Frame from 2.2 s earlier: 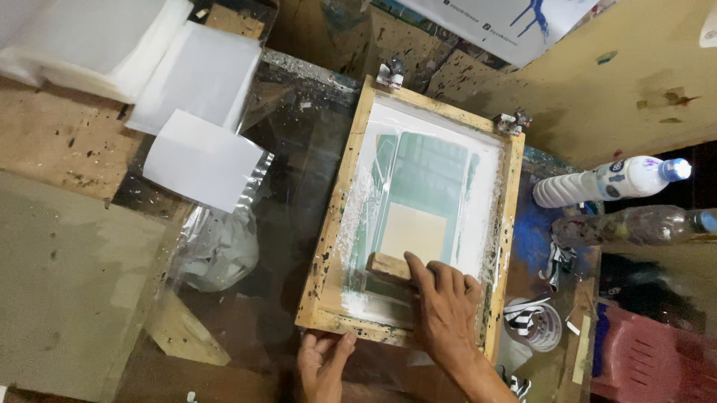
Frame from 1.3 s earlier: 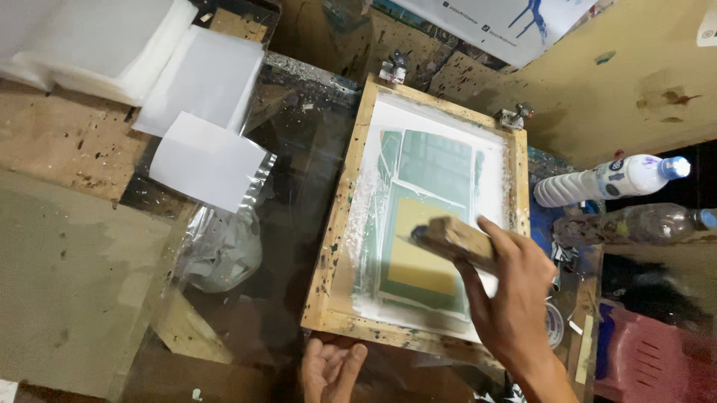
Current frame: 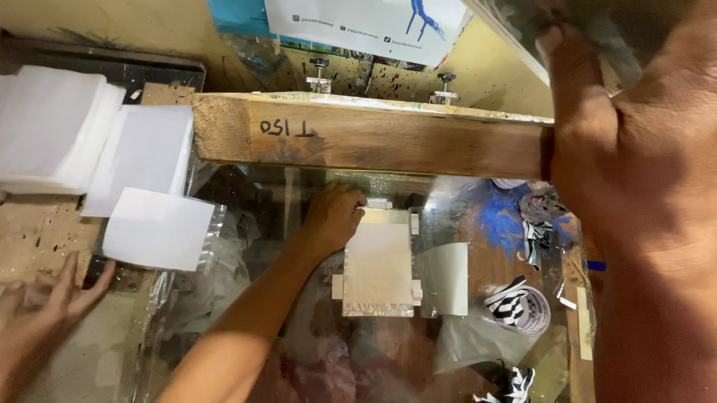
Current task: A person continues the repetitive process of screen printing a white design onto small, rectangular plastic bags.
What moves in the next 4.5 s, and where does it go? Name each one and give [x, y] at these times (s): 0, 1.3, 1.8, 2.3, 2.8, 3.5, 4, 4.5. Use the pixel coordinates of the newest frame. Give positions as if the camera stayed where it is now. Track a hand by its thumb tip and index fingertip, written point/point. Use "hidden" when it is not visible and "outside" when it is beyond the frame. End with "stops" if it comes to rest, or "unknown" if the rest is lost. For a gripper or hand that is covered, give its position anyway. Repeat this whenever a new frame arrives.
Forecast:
wooden squeegee: [583, 39] [567, 66] [471, 262] [413, 316] [372, 174] [409, 302] [409, 170] [392, 165]
wooden screen printing frame: [426, 132] [453, 167] [386, 227] [391, 225] [390, 231] [390, 225] [394, 230] [397, 234]
white-printed plastic bag: [379, 262] [297, 284] [112, 355] [112, 355] [112, 355] hidden hidden hidden
left hand: [362, 218]/[363, 211] [254, 268]/[265, 254] [200, 387]/[159, 348] [361, 395]/[335, 364] [308, 362]/[342, 372] [357, 401]/[315, 384] unknown
right hand: [568, 29]/outside [539, 114]/[684, 6] [474, 291]/[538, 242] [419, 341]/[417, 292] [376, 201]/[357, 162] [417, 341]/[407, 282] [409, 191]/[409, 164] [404, 185]/[385, 161]

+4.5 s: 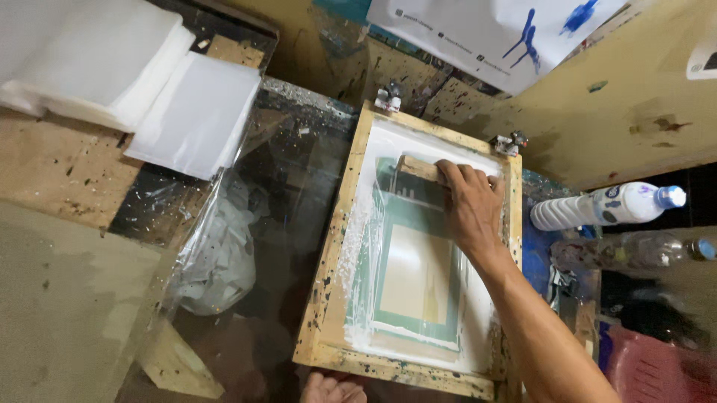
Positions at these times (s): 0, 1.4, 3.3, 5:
wooden squeegee: [446, 179] [421, 279] outside [632, 287]
wooden screen printing frame: [420, 246] [414, 239] [539, 185] [509, 237]
white-printed plastic bag: hidden hidden [429, 275] [94, 311]
left hand: [328, 377]/[332, 381] [352, 373]/[343, 363] [404, 228]/[404, 205] [109, 302]/[125, 285]
right hand: [452, 201]/[441, 173] [428, 305]/[421, 262] outside [600, 302]/outside

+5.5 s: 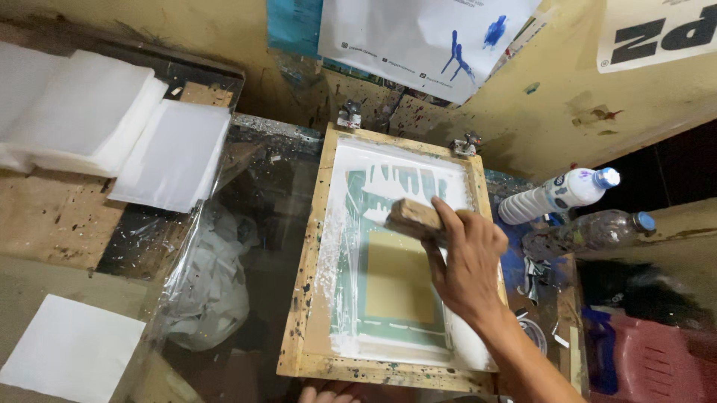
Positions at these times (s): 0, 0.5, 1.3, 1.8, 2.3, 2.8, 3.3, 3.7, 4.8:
wooden squeegee: [437, 227] [412, 194] [396, 312] [402, 221] [507, 243] [620, 91] [621, 93] [628, 99] hidden
wooden screen printing frame: hidden hidden [394, 246] [396, 246] [406, 229] [461, 149] [465, 157] [463, 160] hidden
white-printed plastic bag: hidden hidden hidden hidden hidden [388, 279] [387, 280] [387, 280] [236, 241]
right hand: [431, 251]/[441, 208] [415, 222]/[403, 181] [407, 334]/[388, 296] [406, 245]/[395, 207] [495, 278]/[520, 220] [610, 84]/[605, 84] [608, 80]/[599, 91] [607, 81]/[624, 77] unknown

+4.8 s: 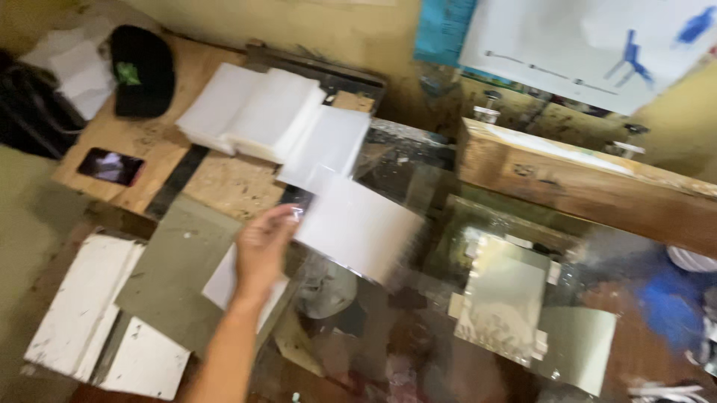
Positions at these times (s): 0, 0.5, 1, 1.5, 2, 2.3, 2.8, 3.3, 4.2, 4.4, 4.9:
wooden squeegee: hidden hidden [615, 354] [519, 339] [533, 220] [508, 330] [500, 300] [515, 226] outside outside outside
wooden screen printing frame: hidden hidden [526, 263] [513, 271] [510, 278] [504, 266] [502, 259] [502, 262] [602, 173] [598, 175] [601, 180]
white-printed plastic bag: [356, 229] [235, 205] [226, 213] [226, 213] [226, 213] [226, 213] hidden hidden hidden hidden hidden
left hand: [296, 226]/[294, 212] [193, 230]/[187, 226] [417, 369]/[433, 360] [393, 381]/outside [412, 388]/[418, 384] [432, 395]/[420, 383] [431, 390]/[424, 375] [430, 397]/[420, 383] [472, 251]/[476, 243] [473, 254]/[475, 250] [487, 247]/[489, 245]

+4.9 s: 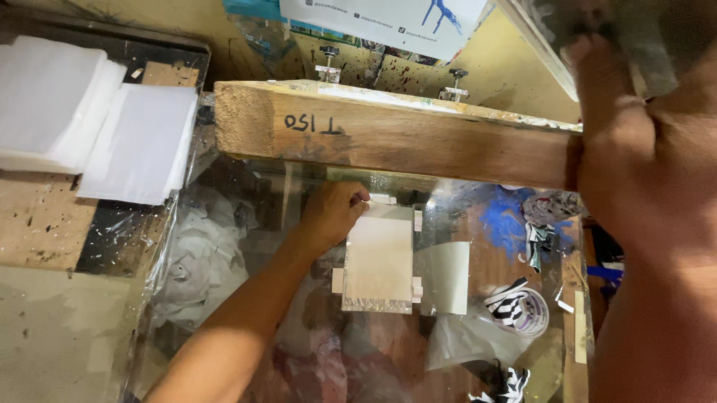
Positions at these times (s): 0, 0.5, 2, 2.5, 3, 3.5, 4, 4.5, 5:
wooden squeegee: [605, 45] [599, 61] hidden hidden [551, 67] [576, 79] [575, 86] [579, 97] [572, 113]
wooden screen printing frame: [431, 132] [431, 139] hidden hidden [430, 155] [434, 180] stops
white-printed plastic bag: [379, 259] [379, 259] [156, 329] [54, 365] outside outside outside hidden hidden
clear plastic bag: hidden hidden [199, 323] [200, 326] [194, 313] [193, 300] [379, 271] [380, 277] [382, 283]
left hand: [366, 212]/[368, 209] [352, 216]/[360, 218] [53, 371]/[64, 361] outside [256, 363]/[214, 330] [240, 357]/[239, 341] [397, 323]/[394, 318] [399, 316]/[397, 295] [396, 323]/[393, 302]
right hand: [593, 41]/[615, 2] [585, 56]/[644, 19] unknown

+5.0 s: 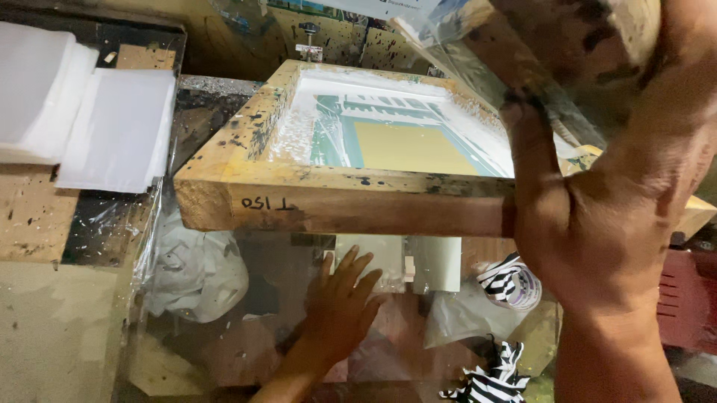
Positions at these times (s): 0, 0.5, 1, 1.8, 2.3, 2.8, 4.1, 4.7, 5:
wooden squeegee: [538, 62] [480, 232] [483, 219] [471, 239] [413, 233] [380, 146] [371, 236] [381, 183] [502, 174]
wooden screen printing frame: [403, 146] [381, 188] [380, 195] [377, 197] [383, 206] hidden [372, 198] [378, 208] [360, 177]
left hand: [385, 302]/[380, 280] [390, 352]/[363, 305] [391, 360]/[373, 306] [366, 346]/[329, 311] [327, 349]/[325, 340] unknown
right hand: [528, 113]/outside [476, 258]/[561, 213] [477, 239]/[558, 203] [473, 264]/[546, 224] [414, 259]/[421, 209] [392, 174]/[364, 132] [386, 262]/[362, 224] [386, 213]/[378, 164] [489, 220]/[527, 153]

